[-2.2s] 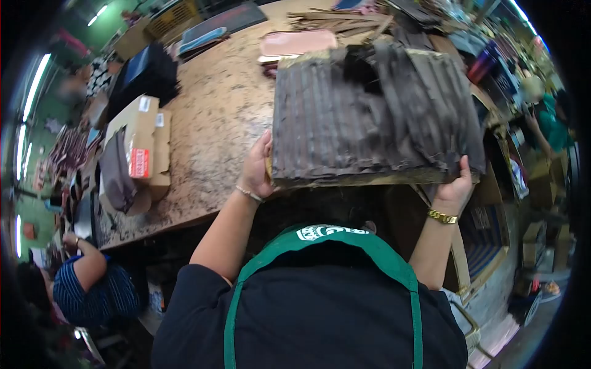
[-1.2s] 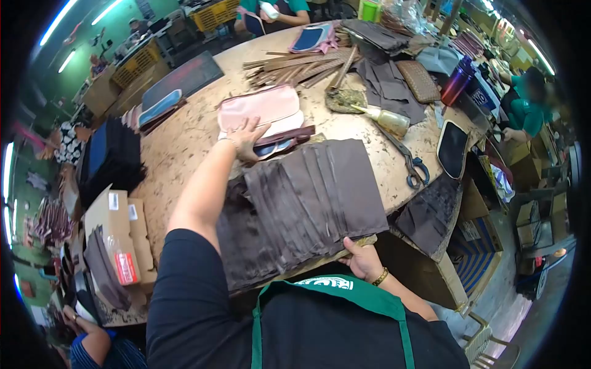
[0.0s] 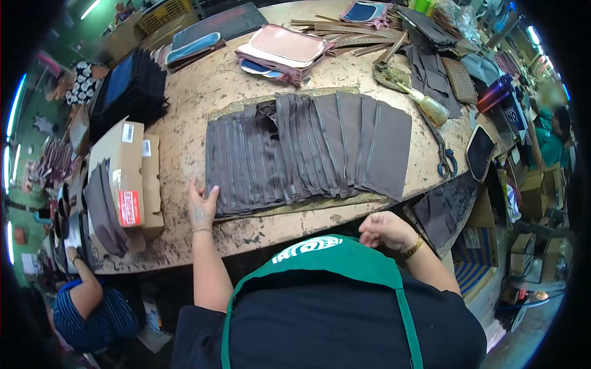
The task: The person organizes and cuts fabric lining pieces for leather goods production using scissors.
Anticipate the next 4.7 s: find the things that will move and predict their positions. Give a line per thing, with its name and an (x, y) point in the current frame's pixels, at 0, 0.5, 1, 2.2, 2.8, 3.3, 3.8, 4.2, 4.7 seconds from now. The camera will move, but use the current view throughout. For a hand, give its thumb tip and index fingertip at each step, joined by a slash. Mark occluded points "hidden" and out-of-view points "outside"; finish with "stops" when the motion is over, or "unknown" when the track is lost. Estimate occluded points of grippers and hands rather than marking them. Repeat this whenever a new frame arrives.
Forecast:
yellowish glue-stained work board: (300, 203) (362, 193) stops
stack of dark grey lining pieces: (305, 152) (320, 145) (328, 142) (319, 149) (315, 150) (316, 149) (333, 136) (317, 145) (306, 149)
left hand: (217, 188)/(196, 180) (300, 176)/(292, 166) (371, 167)/(356, 155) (366, 179)/(354, 161) (357, 129)/(335, 122) (353, 130)/(338, 119) (410, 144)/(415, 122) (359, 126)/(354, 118) (299, 148)/(284, 140)
right hand: (370, 216)/(361, 223) (381, 182)/(384, 159) (386, 185)/(386, 164) (367, 105)/(371, 99) (370, 100)/(370, 97) (372, 91)/(370, 90) (408, 82)/(406, 85) (358, 88)/(354, 86) (319, 88)/(316, 79)

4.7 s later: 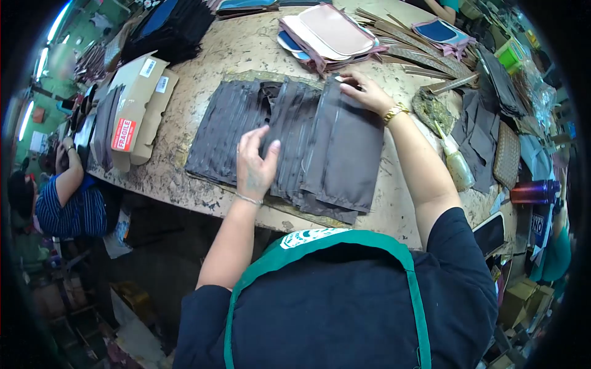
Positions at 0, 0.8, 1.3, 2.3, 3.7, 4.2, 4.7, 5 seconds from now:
stack of dark grey lining pieces: (291, 146) (288, 143) (273, 149) (238, 145) (241, 138) (241, 140) (237, 145) (217, 148)
left hand: (277, 143)/(266, 128) (298, 153)/(284, 110) (229, 108)/(255, 97) (235, 162)/(273, 148) (232, 185)/(203, 173) stops
right hand: (340, 89)/(344, 77) (354, 118)/(345, 107) (344, 209)/(344, 204) (470, 188)/(482, 148) (254, 98)/(265, 72) (249, 99)/(262, 73) (244, 105)/(249, 87) (221, 169)/(221, 165)

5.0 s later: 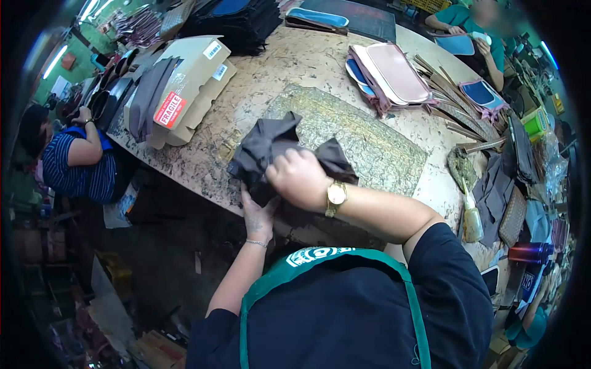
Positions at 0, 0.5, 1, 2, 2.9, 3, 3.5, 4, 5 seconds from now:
yellowish glue-stained work board: (356, 148) (356, 148) (356, 148) (356, 148) (356, 148) (356, 148) (356, 148) (348, 176) (341, 192)
stack of dark grey lining pieces: (282, 157) (291, 178) (287, 176) (305, 182) (121, 79) (139, 84) (154, 86) stops
left hand: (282, 196)/(249, 178) (230, 184)/(204, 155) (248, 166)/(270, 150) (213, 134)/(255, 143) (106, 118)/(104, 109) (129, 114)/(127, 109) (136, 144)/(110, 141) (273, 174)/(271, 146) (239, 166)/(242, 149)
right hand: (281, 179)/(282, 175) (306, 162)/(306, 160) (309, 194)/(300, 184) (319, 176)/(308, 162) (122, 35)/(120, 8) (152, 39)/(150, 8) (252, 99)/(260, 82) (384, 230)/(406, 218) (402, 243)/(415, 234)

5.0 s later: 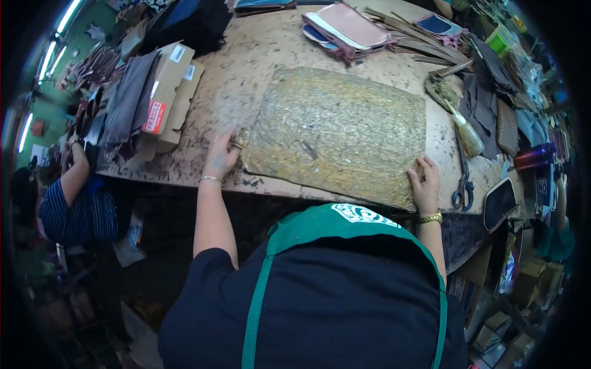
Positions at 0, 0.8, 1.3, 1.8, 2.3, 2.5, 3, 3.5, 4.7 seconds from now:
yellowish glue-stained work board: (337, 134) (334, 135) (335, 134) (322, 134) (328, 130) (330, 125) (323, 126) (338, 132) (338, 132)
left hand: (232, 147)/(231, 131) (217, 140)/(218, 136) (218, 146)/(213, 127) (243, 163)/(236, 162) (242, 162)/(240, 160) (236, 162)/(234, 159) (236, 166)/(238, 157) (254, 180)/(257, 186) (300, 124)/(306, 119)
right hand: (411, 171)/(420, 159) (410, 169)/(417, 159) (414, 167)/(421, 159) (417, 166)/(422, 159) (278, 126)/(260, 115) (245, 140)/(250, 134) (244, 130)/(249, 119) (250, 140)/(253, 130) (400, 247)/(406, 246)

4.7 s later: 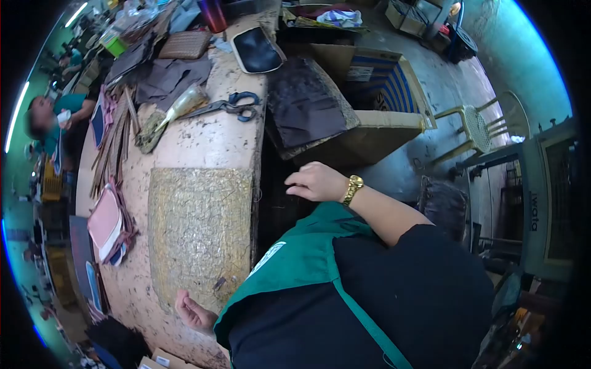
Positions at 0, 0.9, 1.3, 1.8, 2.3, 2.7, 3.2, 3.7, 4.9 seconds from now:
single dark grey fabric strip: hidden hidden hidden hidden hidden (133, 60) (172, 238) (201, 293) (198, 304)
loose bunch of dark grey fabric pieces: (171, 79) (171, 79) (171, 79) (161, 85) stops
left hand: (185, 301)/(182, 291) (231, 205)/(211, 196) (221, 235)/(198, 230) (225, 236)/(201, 231) (224, 236)/(201, 233) (187, 246)/(176, 243) (178, 255)/(173, 257) (210, 307)/(207, 309) (234, 326)/(221, 338)
right hand: (291, 194)/(291, 185) (298, 149)/(298, 141) (198, 102)/(206, 95) (169, 76)/(191, 57) (164, 64)/(169, 57) (141, 45)/(140, 47) (136, 215)/(129, 212) (163, 294)/(159, 294) (163, 298)/(163, 297)

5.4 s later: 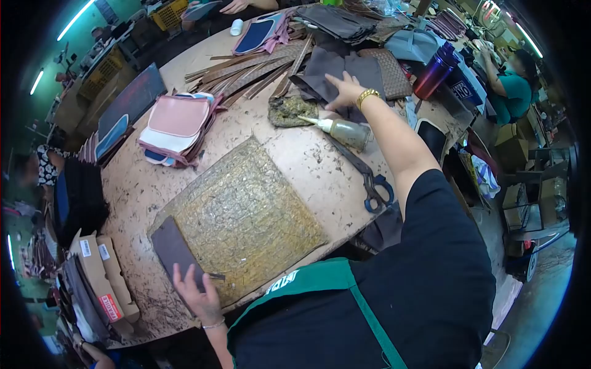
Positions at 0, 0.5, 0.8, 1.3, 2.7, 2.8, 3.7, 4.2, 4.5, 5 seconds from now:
loose bunch of dark grey fabric pieces: (334, 76) (343, 57) (341, 60) (377, 29) (241, 160) (237, 179) (229, 205) (223, 212) (217, 216) (289, 143)
plastic glue bottle with nozzle: (346, 132) (346, 132) (346, 132) (346, 132) (346, 132) (346, 132) (346, 121) (364, 127) (374, 130) (390, 135)
small glue-crusted block: (293, 111) (293, 111) (293, 111) (293, 111) (293, 111) (293, 111) (293, 111) (292, 111) (312, 106) (364, 102)
left hand: (205, 277)/(192, 268) (227, 270)/(215, 262) (227, 271)/(215, 263) (206, 279)/(202, 270) (225, 254)/(215, 223) (222, 214)/(234, 195) (219, 226)/(221, 217) (214, 235)/(216, 227) (207, 240)/(215, 232) (270, 154)/(265, 147)
right hand: (326, 111)/(327, 75) (331, 67)/(335, 49) (352, 61)/(345, 55) (419, 13)/outside (244, 163)/(233, 148) (237, 187)/(224, 168) (352, 136)/(351, 115) (293, 125)/(285, 91) (311, 126)/(305, 101) (359, 91)/(364, 76)

